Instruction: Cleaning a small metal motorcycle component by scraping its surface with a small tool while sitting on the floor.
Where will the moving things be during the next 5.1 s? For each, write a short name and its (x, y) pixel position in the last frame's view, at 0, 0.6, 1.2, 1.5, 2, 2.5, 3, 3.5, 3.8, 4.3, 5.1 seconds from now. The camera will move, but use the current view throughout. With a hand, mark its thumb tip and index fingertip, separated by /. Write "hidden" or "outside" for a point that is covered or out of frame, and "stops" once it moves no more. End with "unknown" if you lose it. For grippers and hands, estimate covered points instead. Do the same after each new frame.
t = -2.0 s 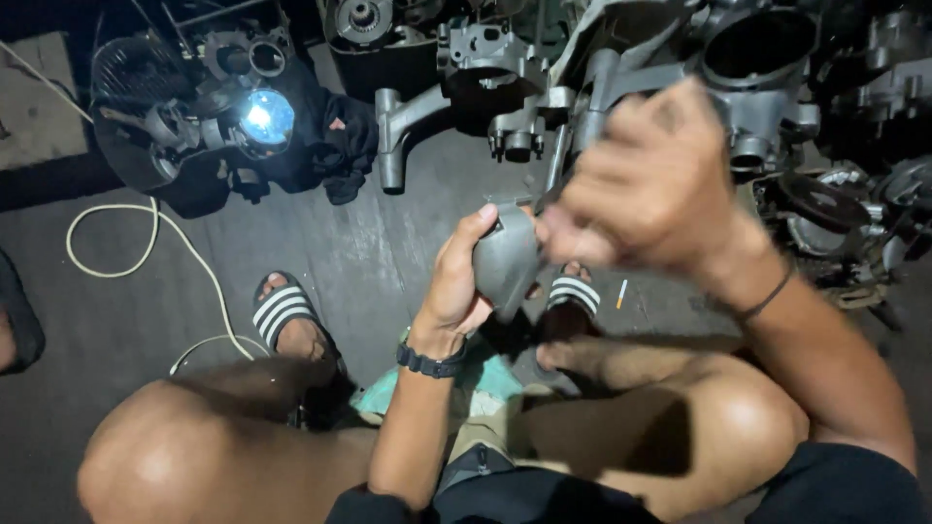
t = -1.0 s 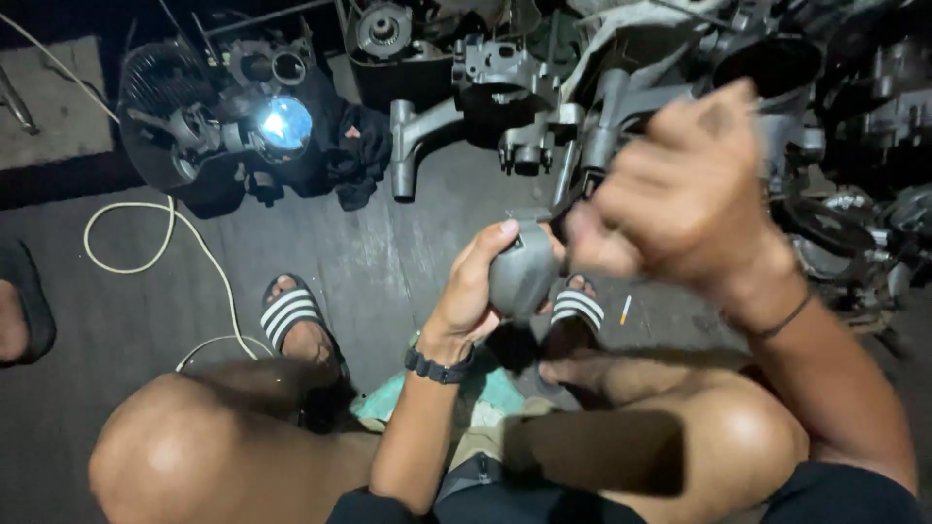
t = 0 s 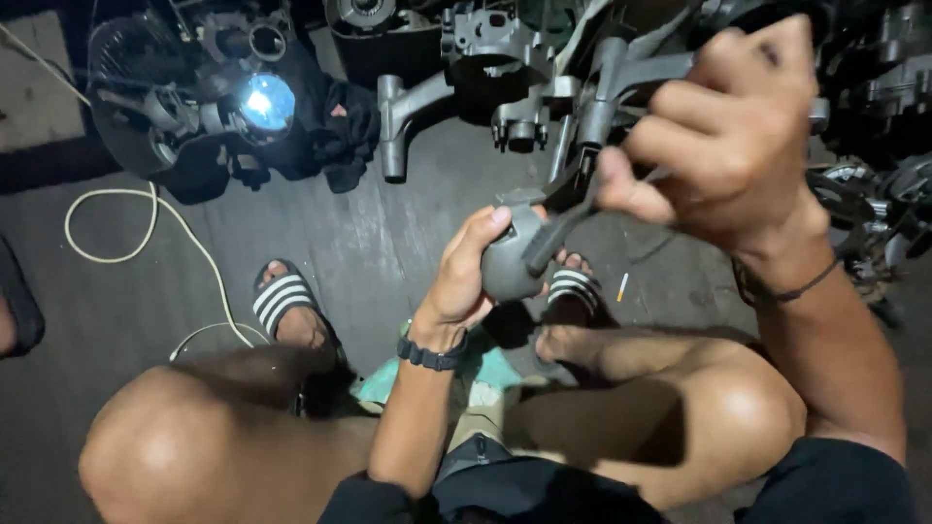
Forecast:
small dark cleaning brush: (597, 205) (587, 214) (563, 244) (553, 259) (584, 211) (590, 201) (561, 245) (542, 261) (547, 249) (532, 268) (545, 251)
left hand: (499, 213)/(545, 219) (495, 209)/(541, 215) (495, 211)/(542, 232) (499, 215)/(538, 221) (490, 211)/(535, 205) (485, 202)/(530, 206) (487, 209)/(533, 224) (488, 209)/(537, 219) (486, 203)/(531, 210) stops
right hand: (600, 131)/(665, 155) (601, 138)/(665, 172) (568, 175)/(635, 200) (547, 200)/(610, 215) (599, 137)/(655, 165) (586, 133)/(656, 154) (561, 178)/(618, 198) (535, 202)/(609, 221) (528, 206)/(614, 207) (520, 218)/(587, 224) (534, 205)/(600, 212)

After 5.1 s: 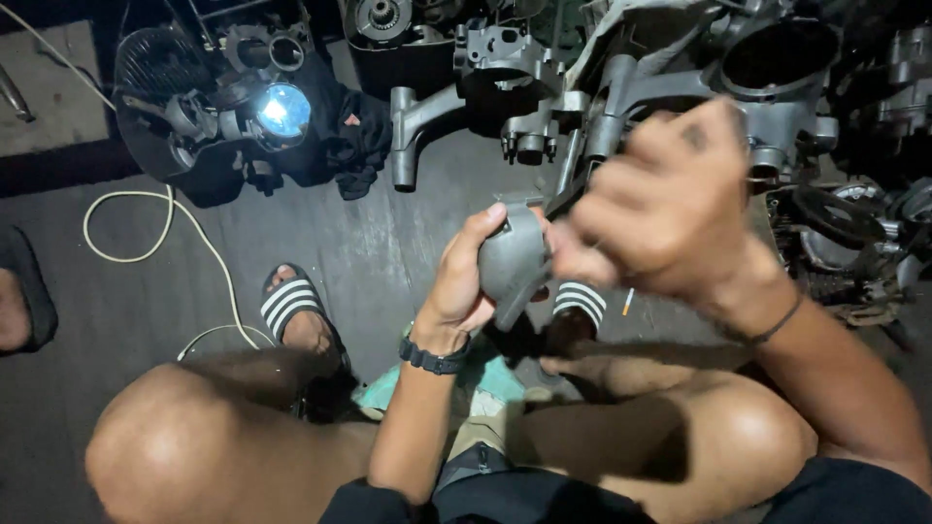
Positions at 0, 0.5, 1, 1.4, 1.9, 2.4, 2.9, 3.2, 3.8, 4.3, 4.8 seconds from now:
small rounded gray metal housing: (511, 253) (511, 254) (501, 247) (508, 253) (505, 250) (511, 251) (514, 246) (514, 238) (517, 229) stops
small dark cleaning brush: (550, 259) (586, 220) (590, 205) (551, 256) (590, 190) (584, 197) (554, 241) (576, 203) (597, 184) (599, 193) (564, 219)
left hand: (492, 210)/(539, 219) (486, 211)/(535, 212) (478, 205)/(522, 204) (484, 207)/(537, 229) (485, 208)/(531, 207) (490, 210)/(533, 208) (495, 209)/(537, 219) (491, 201)/(531, 202) (495, 200)/(531, 191) (506, 210)/(507, 188) (506, 206)/(520, 194)
right hand: (540, 213)/(605, 220) (594, 151)/(656, 177) (590, 138)/(658, 159) (561, 200)/(613, 219) (603, 124)/(658, 151) (596, 134)/(641, 164) (563, 183)/(609, 207) (586, 136)/(630, 157) (600, 122)/(661, 142) (603, 127)/(663, 150) (586, 147)/(628, 184)

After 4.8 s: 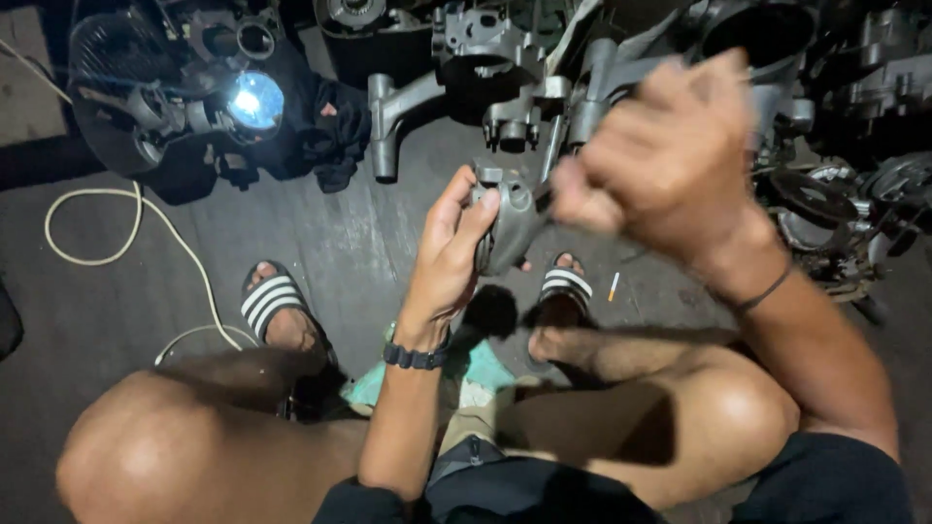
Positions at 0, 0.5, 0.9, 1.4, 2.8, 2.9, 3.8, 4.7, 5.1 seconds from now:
small rounded gray metal housing: (504, 218) (503, 229) (500, 222) (474, 207) (472, 216) (472, 216) (505, 235) (509, 231) (513, 235)
small dark cleaning brush: (552, 211) (525, 243) (583, 182) (562, 174) (533, 260) (541, 249) (547, 241) (576, 206) (549, 241)
left hand: (493, 198)/(507, 186) (501, 206)/(515, 187) (495, 198)/(509, 181) (438, 173)/(470, 140) (459, 194)/(488, 170) (459, 191)/(489, 168) (508, 212)/(532, 193) (509, 206)/(533, 187) (515, 212)/(539, 196)
right hand: (574, 138)/(616, 176) (525, 194)/(581, 210) (599, 112)/(654, 144) (569, 166)/(612, 162) (578, 266)/(539, 237) (586, 249)/(545, 229) (524, 257)/(574, 215) (539, 224)/(598, 178) (522, 248)/(571, 205)

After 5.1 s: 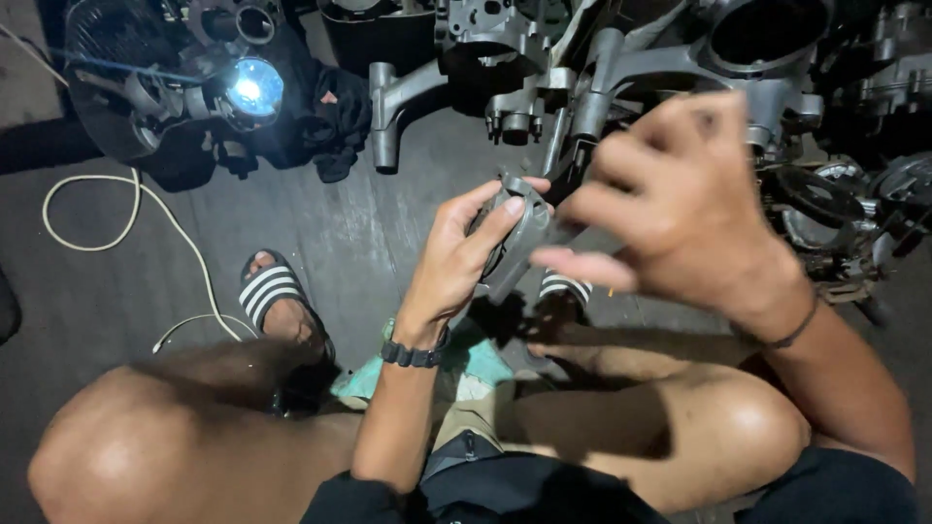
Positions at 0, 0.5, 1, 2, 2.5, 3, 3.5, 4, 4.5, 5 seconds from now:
small rounded gray metal housing: (517, 231) (514, 230) (517, 227) (483, 191) (479, 204) (476, 211) (467, 218) (463, 228) (461, 230) (481, 234)
small dark cleaning brush: (553, 239) (566, 224) (593, 191) (582, 151) (525, 247) (533, 250) (536, 216) (525, 242) (528, 251) (561, 223)
left hand: (519, 208)/(544, 192) (515, 208)/(541, 191) (514, 203)/(540, 186) (461, 175)/(470, 108) (459, 181)/(476, 124) (456, 190)/(468, 128) (457, 202)/(456, 134) (449, 217)/(451, 145) (445, 218)/(449, 145) (473, 226)/(483, 155)
right hand: (525, 246)/(578, 202) (539, 237)/(597, 192) (550, 202)/(618, 164) (605, 168)/(588, 139) (550, 309)/(518, 235) (558, 295)/(531, 239) (572, 249)/(535, 205) (542, 279)/(520, 230) (543, 280)/(519, 239) (541, 226)/(552, 211)

